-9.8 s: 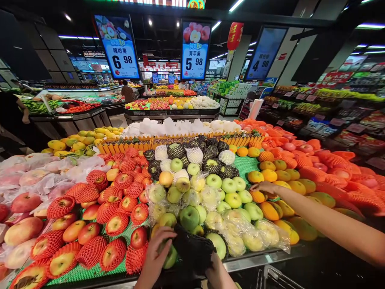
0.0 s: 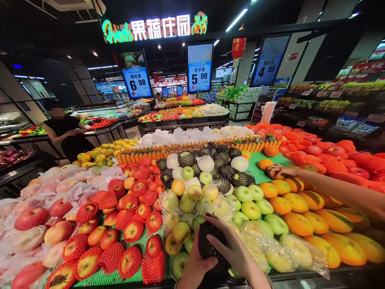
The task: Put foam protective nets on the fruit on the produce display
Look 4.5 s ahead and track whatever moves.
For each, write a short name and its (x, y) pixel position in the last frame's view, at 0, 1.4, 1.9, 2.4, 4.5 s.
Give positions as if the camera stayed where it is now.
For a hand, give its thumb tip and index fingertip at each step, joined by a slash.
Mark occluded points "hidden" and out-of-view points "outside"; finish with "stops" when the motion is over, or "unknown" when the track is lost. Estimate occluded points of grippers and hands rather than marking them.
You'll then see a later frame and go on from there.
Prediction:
black foam net: (212, 243) (211, 228) (199, 238) (198, 240) (234, 172)
green apple: (212, 245) (211, 231) (199, 239) (198, 241) (234, 172)
left hand: (214, 259)/(207, 225) (189, 232)/(191, 213) (187, 220)/(196, 219) unknown
right hand: (207, 234)/(201, 216) (211, 242)/(215, 216) (197, 255)/(203, 220) (212, 249)/(203, 222) (235, 171)/(242, 166)

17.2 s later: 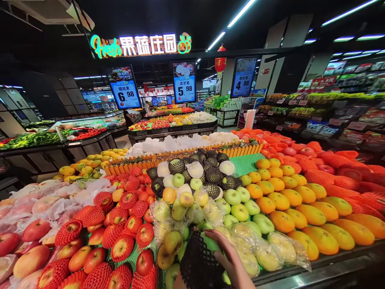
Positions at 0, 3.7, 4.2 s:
black foam net: (200, 263) (203, 258) (197, 246)
green apple: (209, 249) (203, 259) (197, 249)
right hand: (212, 251)/(204, 236) (211, 237)/(197, 240) (207, 235)/(194, 237)

